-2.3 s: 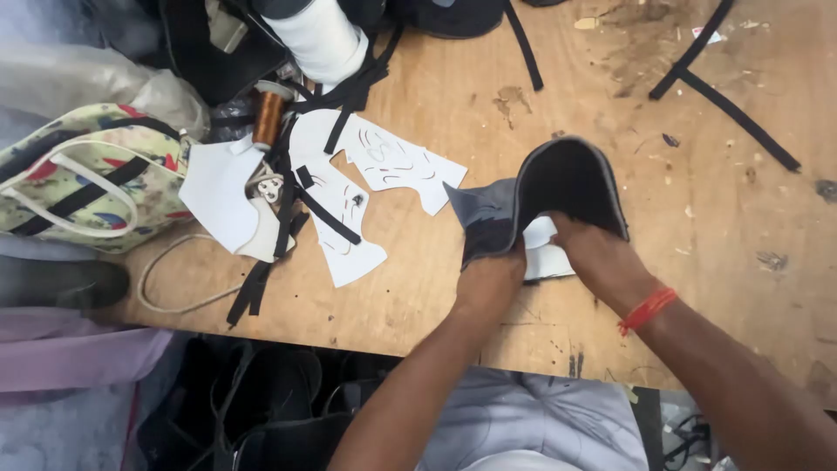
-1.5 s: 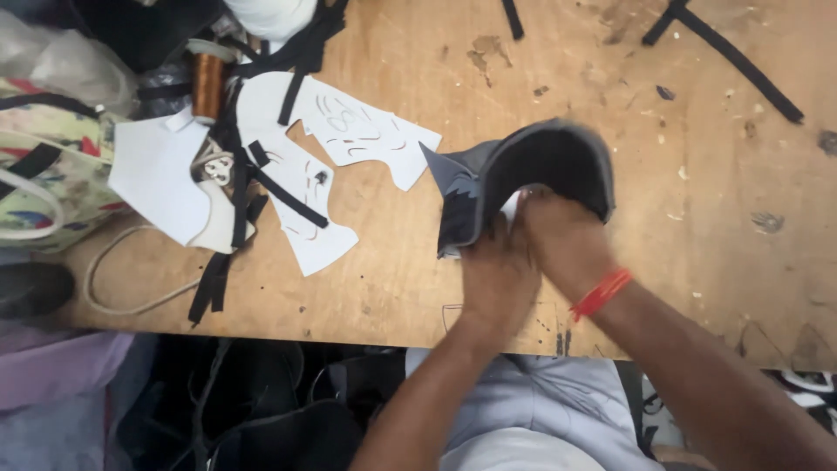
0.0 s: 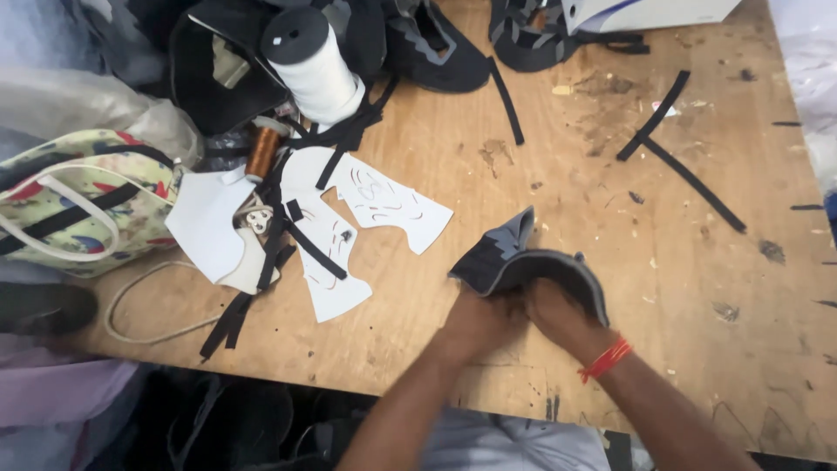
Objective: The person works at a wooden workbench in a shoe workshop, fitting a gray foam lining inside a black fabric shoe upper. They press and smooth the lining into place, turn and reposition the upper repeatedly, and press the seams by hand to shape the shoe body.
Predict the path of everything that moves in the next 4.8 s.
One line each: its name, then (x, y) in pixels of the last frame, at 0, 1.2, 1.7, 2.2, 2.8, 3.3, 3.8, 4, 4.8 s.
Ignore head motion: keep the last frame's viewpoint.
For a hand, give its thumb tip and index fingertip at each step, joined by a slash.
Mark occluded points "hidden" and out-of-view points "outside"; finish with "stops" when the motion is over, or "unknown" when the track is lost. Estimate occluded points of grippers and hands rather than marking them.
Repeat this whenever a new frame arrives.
black shoe upper with gray lining: (526, 266) (527, 271) (519, 251) (516, 273) (548, 294) (533, 271) (546, 271) (553, 271) (464, 271)
left hand: (524, 306)/(526, 277) (510, 327)/(521, 316) (510, 253)/(510, 224) (499, 306)/(511, 279) (504, 287)/(525, 266) (504, 350)/(507, 347) (505, 329)/(524, 298) (514, 327)/(532, 301) (476, 289)/(477, 263)
right hand: (531, 295)/(529, 287) (527, 284)/(525, 275) (543, 297)/(528, 265) (536, 308)/(525, 282) (550, 318)/(532, 275) (542, 279)/(537, 273) (570, 281)/(563, 269) (572, 287)/(564, 264) (499, 299)/(497, 288)

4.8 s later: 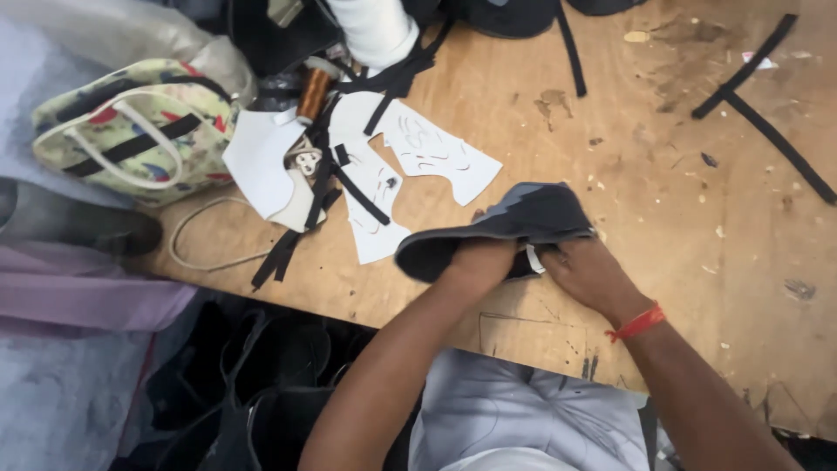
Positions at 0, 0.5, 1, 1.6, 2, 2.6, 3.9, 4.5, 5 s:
black shoe upper with gray lining: (510, 225) (525, 236) (538, 233) (540, 227) (535, 252) (533, 242) (533, 246) (547, 244) (529, 233)
left hand: (522, 244)/(525, 218) (548, 254)/(541, 216) (546, 237)/(553, 216) (555, 234)/(560, 229) (533, 274)/(536, 232) (523, 274)/(531, 246) (526, 271)/(530, 243) (553, 313)/(560, 282) (555, 314)/(558, 269)
right hand: (545, 256)/(545, 244) (556, 254)/(547, 230) (579, 252)/(572, 234) (569, 252)/(564, 238) (550, 298)/(556, 278) (538, 279)/(552, 266) (558, 276)/(562, 270) (525, 272)/(512, 237) (558, 266)/(555, 250)

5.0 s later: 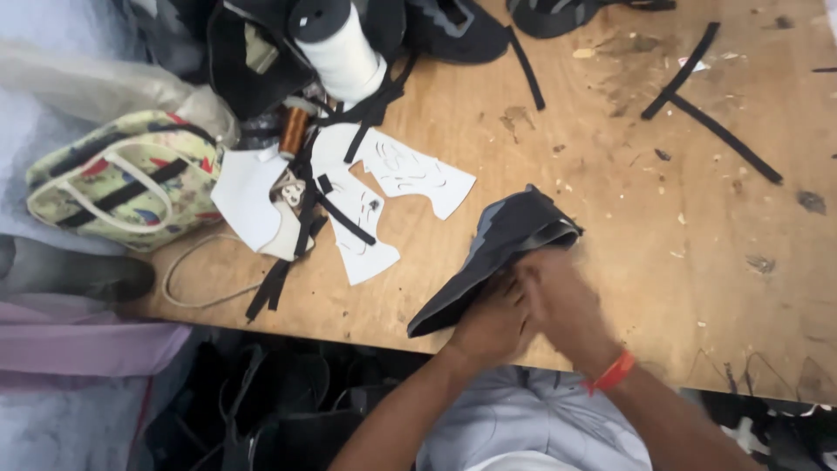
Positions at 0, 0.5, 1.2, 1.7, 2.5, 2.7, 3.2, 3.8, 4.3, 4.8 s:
black shoe upper with gray lining: (497, 251) (493, 245) (538, 239) (562, 238) (563, 217) (547, 205) (529, 196) (534, 190) (538, 196) (532, 236)
left hand: (530, 327)/(529, 283) (520, 274)/(493, 231) (511, 276)/(503, 265) (510, 267)/(509, 258) (517, 283)/(512, 279) (509, 293)/(517, 262) (530, 307)/(520, 270) (543, 338)/(537, 272) (556, 333)/(542, 270) (531, 257)/(557, 221)
right hand: (526, 278)/(521, 263) (522, 267)/(511, 248) (542, 261)/(526, 238) (534, 267)/(531, 235) (546, 252)/(533, 236) (546, 243)/(535, 232) (542, 261)/(530, 245) (566, 257)/(559, 230) (538, 260)/(532, 246) (520, 321)/(507, 292)

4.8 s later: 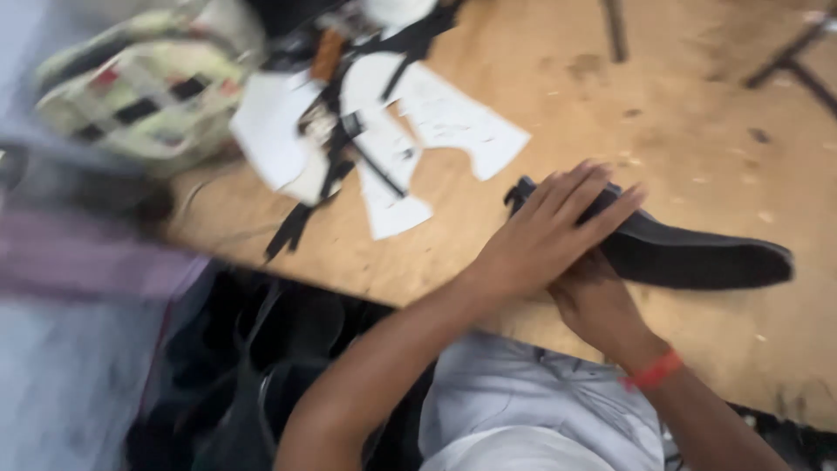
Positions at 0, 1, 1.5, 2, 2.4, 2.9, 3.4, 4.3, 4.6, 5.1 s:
black shoe upper with gray lining: (647, 242) outside outside hidden hidden hidden hidden hidden hidden hidden
black shoe upper with gray lining: outside outside outside outside outside outside outside (653, 317) (668, 328) (658, 291)
left hand: (589, 224)/(636, 186) (362, 459)/(334, 398) outside (392, 464)/(373, 460) (422, 231)/(421, 205) outside outside (570, 292)/(609, 269) (595, 327)/(602, 306) (577, 315)/(596, 266)
right hand: (554, 287)/(545, 254) (583, 277)/(576, 272) (577, 272)/(570, 264) (590, 299)/(583, 286) (683, 277)/(688, 264) unknown

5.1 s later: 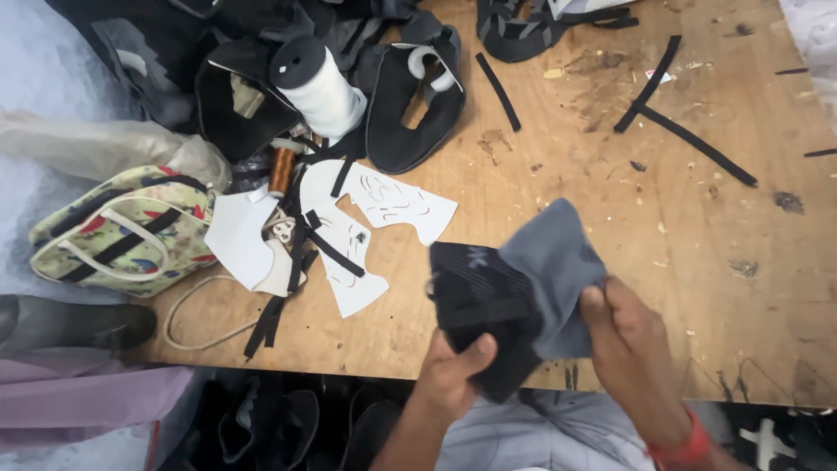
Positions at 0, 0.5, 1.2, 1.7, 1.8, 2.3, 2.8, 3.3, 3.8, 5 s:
black shoe upper with gray lining: (513, 301) (483, 235) (535, 239) (530, 240) (529, 241) (508, 248) (540, 221) (542, 232) (544, 249) (515, 225)
left hand: (494, 341)/(506, 302) (493, 277)/(499, 242) (502, 305)/(505, 305) (502, 300)/(503, 299) (502, 291)/(503, 276) (517, 280)/(510, 249) (522, 285)/(509, 255) (529, 273)/(523, 247) (530, 261)/(529, 235) (495, 264)/(505, 246)
right hand: (588, 289)/(583, 293) (492, 284)/(468, 270) (530, 267)/(535, 254) (530, 268)/(536, 256) (530, 264)/(536, 260) (521, 282)/(517, 269) (522, 241)/(520, 226) (531, 274)/(533, 279) (543, 270)/(540, 252) (537, 291)/(517, 258)

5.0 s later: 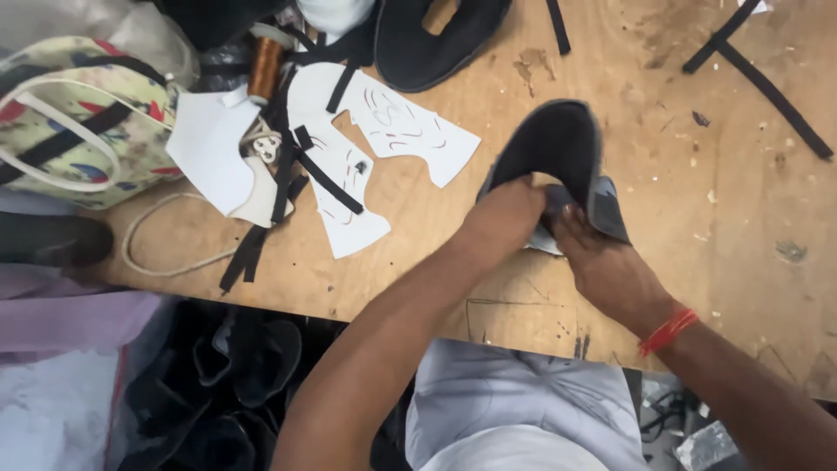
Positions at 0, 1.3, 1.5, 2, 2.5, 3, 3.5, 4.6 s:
black shoe upper with gray lining: (556, 170) (556, 203) (568, 237) (588, 215) (601, 204) (507, 183) (498, 182) (516, 226)
left hand: (525, 217)/(540, 195) (519, 256)/(535, 227) (534, 271)/(543, 228) (534, 291)/(538, 277) (550, 280)/(555, 270) (495, 197)/(506, 161) (511, 187)/(506, 162) (529, 244)/(544, 206)
right hand: (573, 254)/(557, 215) (562, 255)/(559, 215) (563, 262)/(548, 218) (594, 209)/(588, 186) (565, 223)/(557, 192) (529, 233)/(531, 207) (535, 211)/(535, 198) (555, 238)/(548, 206)

